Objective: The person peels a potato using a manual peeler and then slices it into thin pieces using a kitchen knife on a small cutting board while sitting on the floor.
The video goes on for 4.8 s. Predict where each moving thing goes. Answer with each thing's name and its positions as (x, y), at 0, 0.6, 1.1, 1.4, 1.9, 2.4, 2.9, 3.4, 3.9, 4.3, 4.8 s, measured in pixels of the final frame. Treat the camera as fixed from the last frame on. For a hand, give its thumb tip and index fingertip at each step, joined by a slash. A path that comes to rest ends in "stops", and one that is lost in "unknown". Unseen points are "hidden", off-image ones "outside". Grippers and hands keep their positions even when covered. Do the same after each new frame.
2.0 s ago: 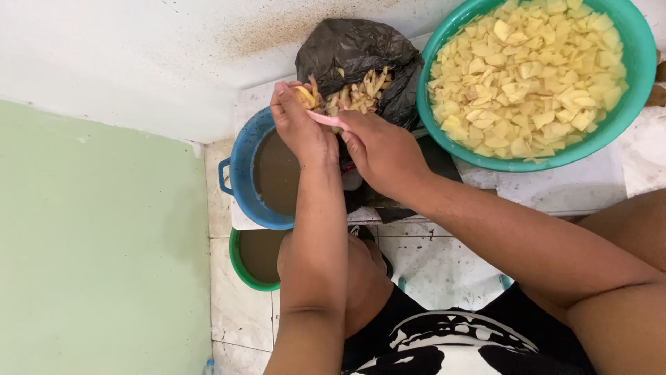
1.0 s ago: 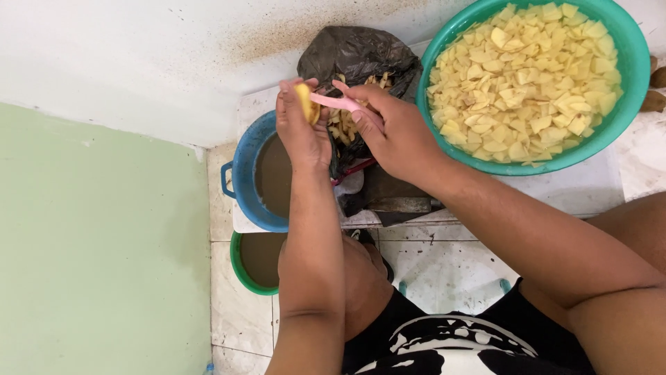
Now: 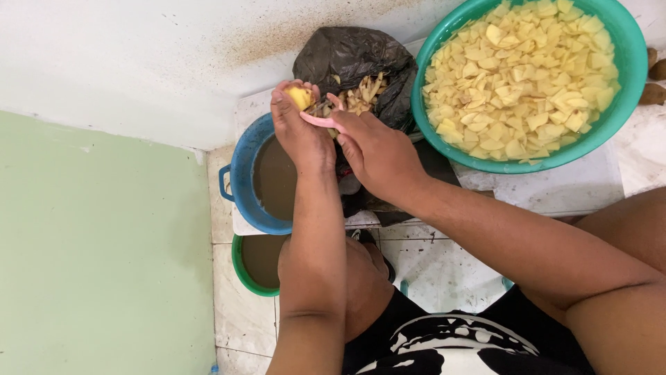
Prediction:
yellow potato: (299, 98) (307, 91) (298, 96) (314, 97) (307, 91) (293, 98) (301, 108) (294, 108) (288, 110) (285, 111) (295, 103)
pink peeler: (335, 122) (341, 110) (345, 110) (348, 98) (340, 109) (353, 107) (342, 110) (333, 118) (328, 129) (323, 138) (333, 117)
left hand: (274, 97)/(287, 83) (293, 93)/(296, 74) (278, 96)/(282, 78) (293, 90)/(302, 72) (288, 92)/(295, 71) (275, 93)/(273, 83) (270, 90)/(295, 90) (265, 100)/(283, 92) (260, 105)/(276, 97) (254, 111)/(271, 99) (262, 95)/(284, 88)
right hand: (341, 137)/(330, 112) (353, 129)/(347, 102) (358, 122)/(349, 105) (357, 114)/(347, 86) (351, 127)/(346, 100) (363, 112)/(350, 107) (349, 119)/(342, 92) (344, 129)/(334, 106) (335, 142)/(325, 119) (332, 147)/(319, 130) (347, 132)/(337, 107)

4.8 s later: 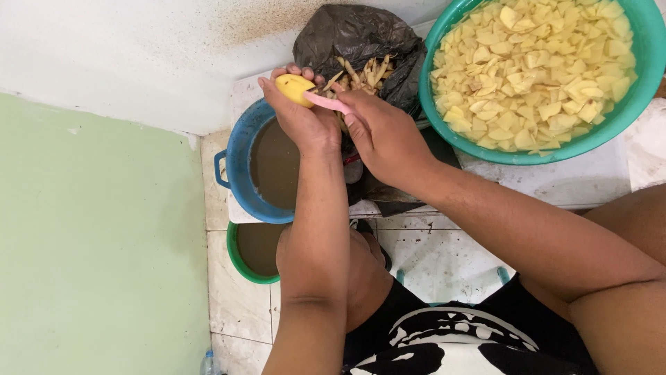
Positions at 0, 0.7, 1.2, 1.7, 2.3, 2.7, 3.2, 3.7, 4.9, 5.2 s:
yellow potato: (296, 90) (293, 80) (299, 86) (297, 88) (297, 89) (298, 90) (296, 92) (296, 90) (291, 71) (284, 80)
pink peeler: (336, 105) (337, 104) (336, 102) (334, 113) (336, 107) (333, 111) (334, 114) (335, 113) (346, 87) (328, 111)
left hand: (261, 81)/(284, 74) (268, 80)/(279, 64) (271, 76)/(294, 74) (263, 82)/(290, 80) (259, 90)/(296, 74) (262, 88)/(298, 75) (259, 91)/(295, 78) (259, 88)/(295, 79) (282, 70)/(285, 55) (253, 79)/(283, 77)
right hand: (351, 121)/(341, 95) (352, 124)/(344, 93) (349, 118)/(336, 91) (344, 128)/(332, 108) (350, 126)/(340, 98) (347, 129)/(339, 101) (346, 132)/(338, 107) (347, 131)/(339, 105) (356, 101)/(345, 74) (345, 128)/(334, 102)

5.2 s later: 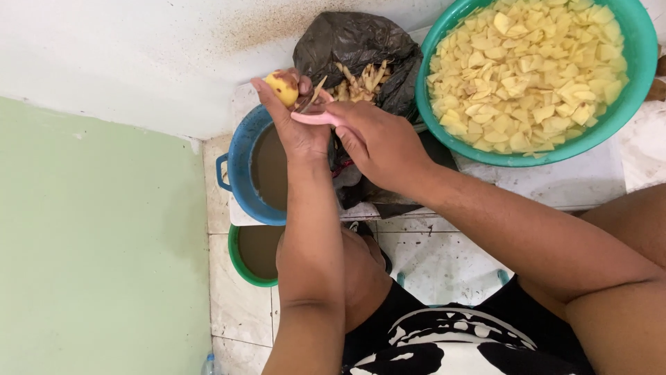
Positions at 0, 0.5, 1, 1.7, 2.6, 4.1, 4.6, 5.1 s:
yellow potato: (283, 87) (296, 95) (307, 100) (298, 100) (298, 93) stops
left hand: (253, 86)/(282, 84) (269, 81)/(286, 86) (288, 79)/(295, 83) (281, 77)/(287, 85) (276, 83)/(294, 64) (282, 87)/(291, 82) (276, 90)/(287, 75) (276, 79)/(296, 70)
right hand: (343, 133)/(332, 108) (342, 132)/(331, 108) (345, 127)/(335, 101) (343, 137)/(332, 111) (347, 129)/(339, 101) (348, 131)/(342, 106) (353, 130)/(344, 104) (346, 126)/(340, 98)

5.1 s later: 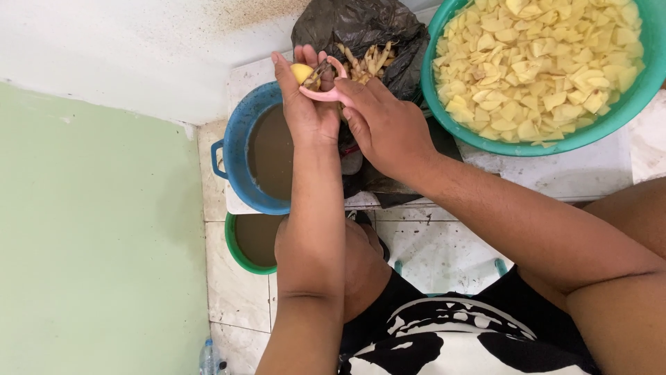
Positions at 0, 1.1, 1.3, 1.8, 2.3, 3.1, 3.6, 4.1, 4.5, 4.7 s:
left hand: (275, 61)/(296, 52) (280, 67)/(297, 53) (285, 63)/(297, 51) (289, 71)/(301, 50) (285, 66)/(294, 57) (271, 65)/(293, 62) (276, 61)/(290, 52) (267, 62)/(282, 52) (264, 69)/(279, 56) (271, 66)/(288, 56)
right hand: (348, 112)/(343, 81) (357, 113)/(349, 87) (360, 105)/(352, 74) (353, 108)/(348, 76) (352, 110)/(346, 80) (351, 108)/(345, 74) (356, 105)/(348, 73) (351, 113)/(343, 86) (356, 107)/(348, 79) (354, 104)/(347, 74)

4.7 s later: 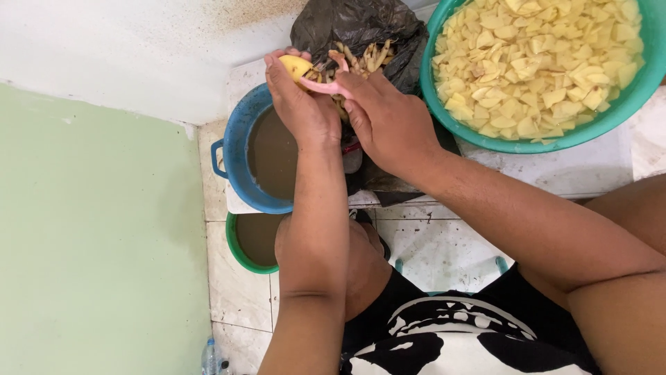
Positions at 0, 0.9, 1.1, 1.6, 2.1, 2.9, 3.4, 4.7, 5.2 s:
yellow potato: (296, 68) (298, 70) (295, 70) (287, 68) (335, 98) (281, 89) (284, 81) (294, 79) (293, 81)
pink peeler: (336, 86) (335, 96) (332, 100) (380, 58) (382, 62) (403, 153) (392, 149) stops
kitchen knife with wooden handle: hidden hidden hidden (424, 179) (424, 179) (424, 179) (447, 181) (398, 139) (401, 140)
left hand: (268, 65)/(284, 55) (269, 65)/(286, 54) (264, 67)/(279, 53) (304, 51)/(289, 39) (349, 103)/(346, 57) (260, 78)/(283, 74) (258, 75)/(274, 62) (269, 69)/(281, 60) (268, 71)/(280, 60)
right hand: (352, 103)/(344, 73) (352, 115)/(343, 88) (351, 121)/(343, 94) (390, 79)/(382, 39) (394, 84)/(385, 51) (415, 168)/(404, 149) (471, 203)/(470, 181) (408, 159)/(409, 155) (411, 162)/(412, 156)

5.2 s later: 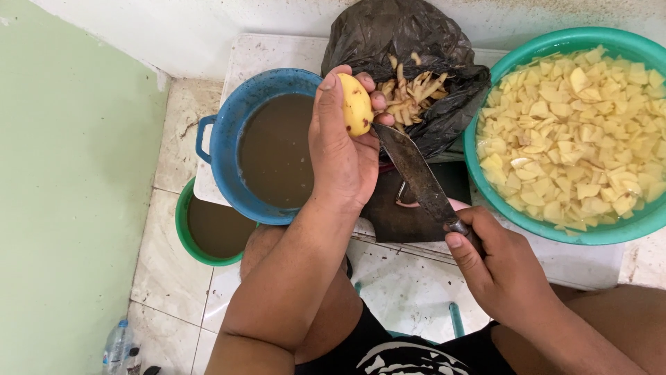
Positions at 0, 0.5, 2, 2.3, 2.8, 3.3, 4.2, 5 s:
kitchen knife with wooden handle: (436, 201) (439, 203) (437, 207) (431, 207) (423, 207) (425, 206) (431, 204) (427, 195)
left hand: (330, 84)/(344, 70) (338, 83)/(352, 69) (337, 89)/(355, 76) (339, 88)/(359, 78) (332, 87)/(354, 77) (338, 86)/(359, 76) (338, 86)/(354, 77) (338, 81)/(335, 70)
right hand: (451, 240)/(450, 230) (455, 242)/(458, 223) (456, 238)/(442, 243) (455, 238)/(438, 242) (461, 230)/(430, 249) (459, 230)/(430, 244) (465, 212)/(429, 237) (437, 219)/(431, 217)

